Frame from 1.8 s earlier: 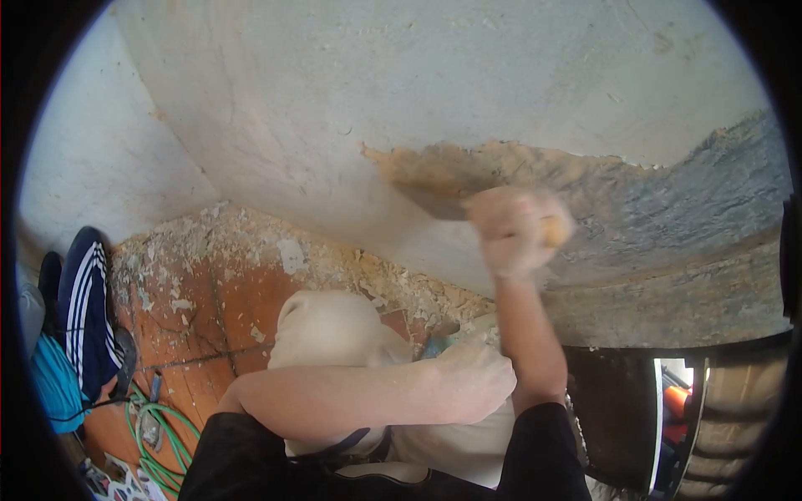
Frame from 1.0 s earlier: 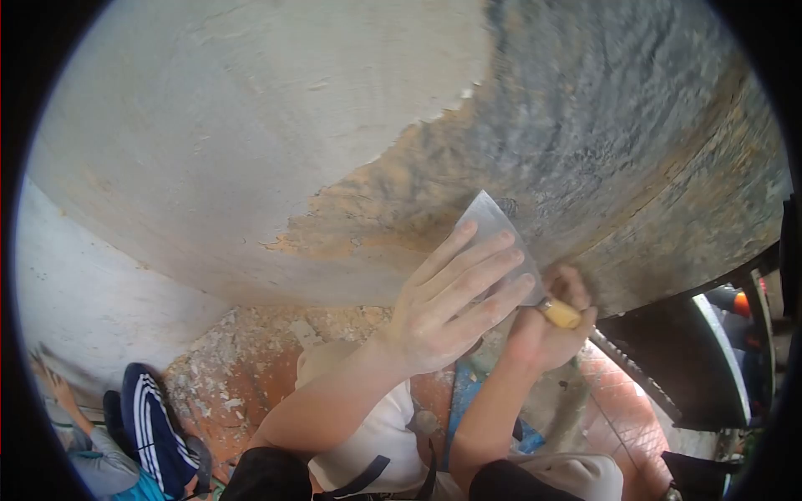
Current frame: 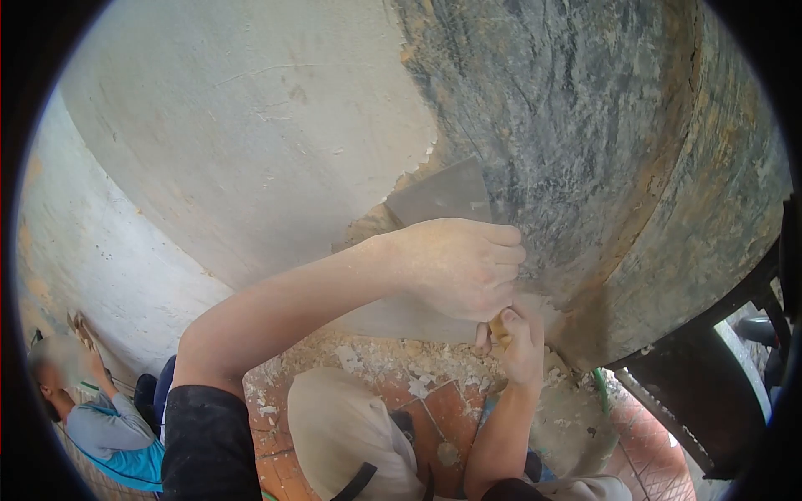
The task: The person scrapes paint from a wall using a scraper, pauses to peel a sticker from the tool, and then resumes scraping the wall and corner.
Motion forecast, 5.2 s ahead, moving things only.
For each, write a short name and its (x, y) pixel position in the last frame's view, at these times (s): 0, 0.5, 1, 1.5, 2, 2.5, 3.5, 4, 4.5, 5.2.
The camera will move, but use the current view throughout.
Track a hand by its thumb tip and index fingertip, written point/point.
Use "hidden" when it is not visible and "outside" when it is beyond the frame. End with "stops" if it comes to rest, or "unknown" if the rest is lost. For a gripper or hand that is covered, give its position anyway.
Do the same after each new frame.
metal scraper with yellow handle: (454, 210) (464, 216) (463, 201) (465, 178) (463, 28) (483, 131) (472, 157) (472, 141) (478, 190) (468, 160)
left hand: (495, 294)/(478, 285) (477, 295)/(474, 287) (465, 294)/(455, 287) (469, 275)/(460, 268) (522, 190)/(472, 163) (522, 252)/(493, 234) (505, 265)/(479, 250) (513, 271)/(472, 249) (506, 293)/(483, 279) (503, 276)/(478, 260)
right hand: (504, 315)/(481, 310) (488, 314)/(467, 320) (478, 307)/(449, 297) (479, 291)/(451, 310) (496, 220)/(453, 214) (507, 271)/(481, 276) (491, 285)/(470, 308) (487, 297)/(466, 316) (489, 310)/(471, 323) (489, 295)/(466, 310)

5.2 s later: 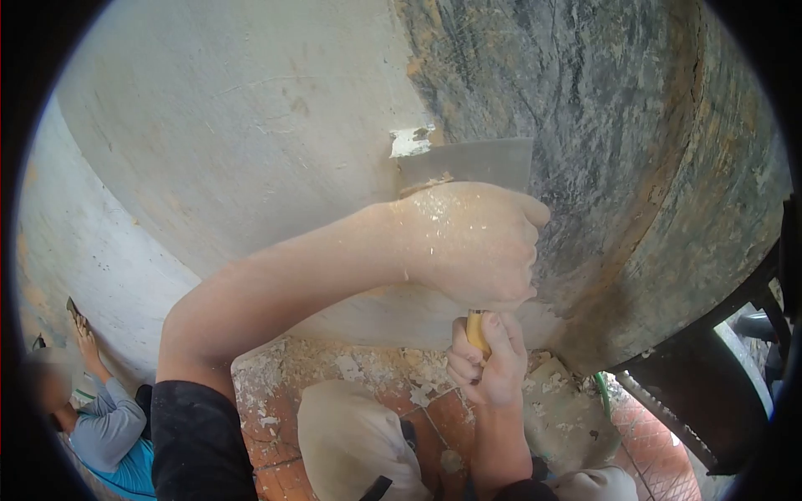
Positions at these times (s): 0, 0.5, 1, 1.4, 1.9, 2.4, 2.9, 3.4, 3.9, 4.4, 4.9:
metal scraper with yellow handle: (471, 173) (477, 172) (481, 223) (469, 187) (480, 181) (487, 208) (482, 208) (478, 187) (476, 161) (481, 145) (469, 38)
left hand: (508, 288)/(482, 273) (502, 290)/(485, 276) (502, 319)/(479, 306) (498, 300)/(471, 281) (504, 293)/(486, 282) (494, 318)/(480, 309) (515, 312)/(485, 298) (500, 293)/(479, 281) (512, 277)/(476, 260) (533, 262)/(499, 251) (527, 186)/(491, 173)
right hand: (494, 307)/(471, 323) (496, 311)/(473, 332) (492, 333)/(467, 332) (486, 316)/(463, 331) (500, 317)/(469, 312) (490, 325)/(462, 310) (501, 329)/(472, 320) (488, 316)/(467, 338) (475, 296)/(457, 335) (496, 292)/(470, 293) (493, 226)/(453, 223)

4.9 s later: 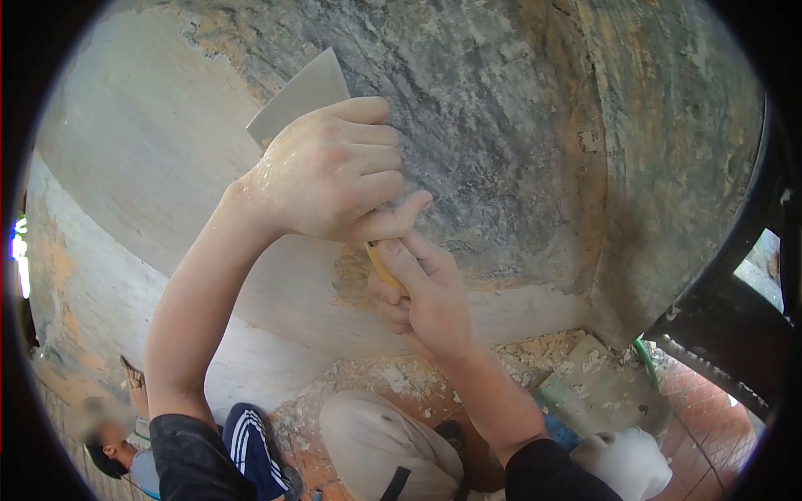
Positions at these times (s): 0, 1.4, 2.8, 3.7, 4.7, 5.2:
metal scraper with yellow handle: (308, 103) (321, 133) (403, 230) (474, 257) (450, 249) (427, 272)
left hand: (412, 192)/(353, 200) (418, 206)/(379, 221) (495, 288)/(463, 292) (533, 285)/(502, 298) (494, 274)/(480, 278) (527, 422)/(533, 421)
right hand: (391, 236)/(363, 242) (407, 246)/(388, 252) (520, 331)/(503, 316) (650, 329)/(607, 362) (527, 293)/(534, 299) (472, 297)/(467, 269)

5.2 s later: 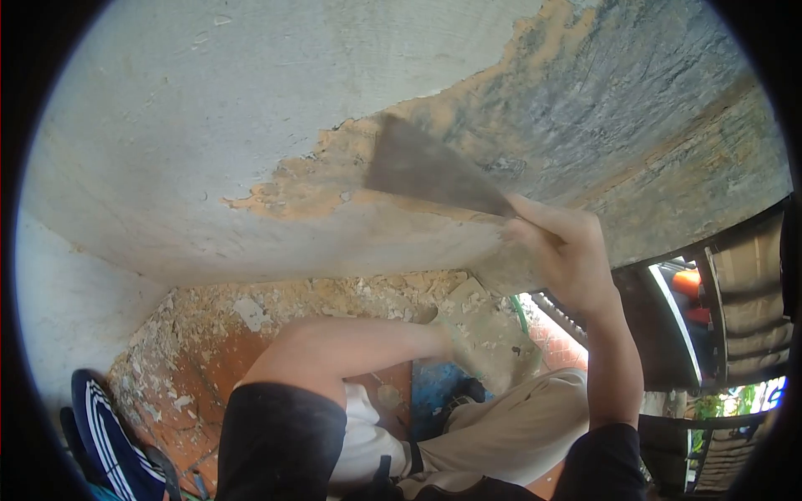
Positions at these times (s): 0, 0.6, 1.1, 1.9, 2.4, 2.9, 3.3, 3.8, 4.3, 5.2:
metal scraper with yellow handle: (451, 183) (544, 209) (528, 195) (458, 206) (463, 231) (463, 225) (458, 235) (436, 235) (421, 228) (439, 230)
left hand: (441, 362)/(443, 360) (392, 318)/(387, 309) (404, 297)/(394, 291) (426, 317)/(414, 312) (425, 314)/(413, 308) (419, 307)/(408, 301) (431, 316)/(421, 309) (416, 309)/(407, 303) stops
right hand: (534, 232)/(529, 200) (561, 241)/(557, 222) (571, 233)/(565, 217) (450, 238)/(434, 281) (456, 255)/(439, 303) (460, 258)/(449, 301) (453, 265)/(441, 308) (427, 259)/(420, 306) (428, 245)/(425, 297) (448, 251)/(451, 287)

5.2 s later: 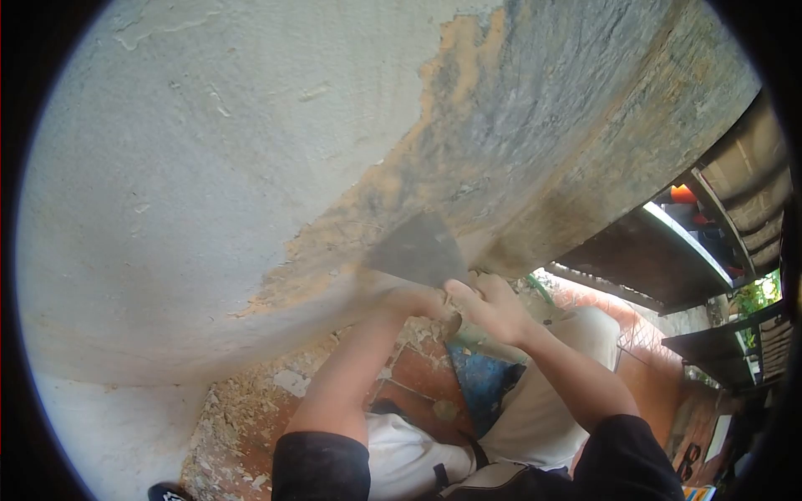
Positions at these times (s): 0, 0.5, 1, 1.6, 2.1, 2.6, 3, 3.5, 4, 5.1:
metal scraper with yellow handle: (431, 262) (429, 265) (478, 172) (487, 203) (520, 207) (522, 250) (653, 469) hidden hidden hidden
left hand: (439, 322)/(432, 315) (439, 317)/(433, 308) (443, 314)/(438, 304) (462, 311)/(458, 298) (482, 321)/(477, 308) (514, 303)/(517, 312) (663, 454)/(636, 364) unknown
right hand: (446, 281)/(461, 307) (438, 282)/(453, 320) (487, 226)/(463, 269) (496, 244)/(475, 321) (527, 248)/(498, 301) (542, 294)/(529, 293) (691, 482)/(675, 446) unknown

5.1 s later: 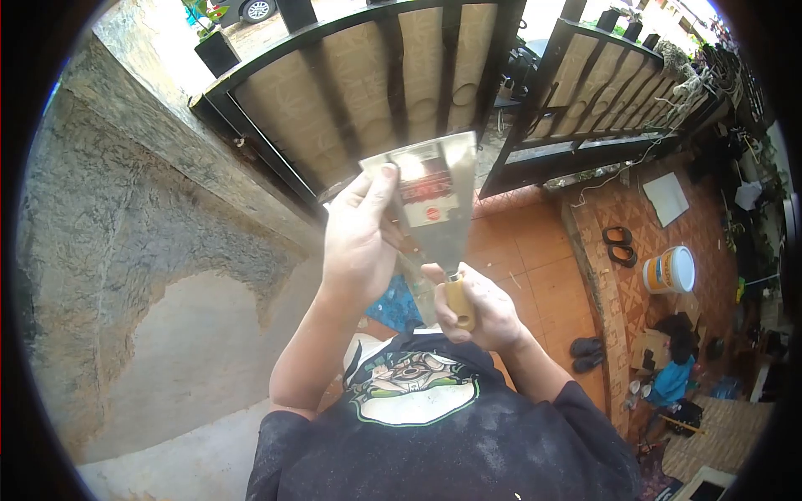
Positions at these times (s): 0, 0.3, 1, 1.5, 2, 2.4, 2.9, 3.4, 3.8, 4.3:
metal scraper with yellow handle: (439, 225) (397, 241) (253, 318) (218, 369) (150, 374) (108, 374) (107, 375) (109, 367) (108, 376) (113, 358)
left hand: (375, 171)/(404, 165) (389, 230)/(397, 218) (209, 382)/(200, 381) (211, 400)/(193, 398) (149, 368)/(148, 370) (98, 362)/(106, 370) (95, 370)/(102, 377) (100, 363)/(106, 370) (96, 384)/(94, 386) (108, 361)/(106, 365)
right hand: (467, 273)/(423, 266) (424, 276)/(383, 278) (273, 344)/(275, 338) (230, 372)/(232, 381) (177, 374)/(184, 379) (125, 358)/(132, 360) (115, 367)/(124, 365) (120, 367)/(126, 367) (123, 364)/(123, 369) (145, 357)/(130, 357)

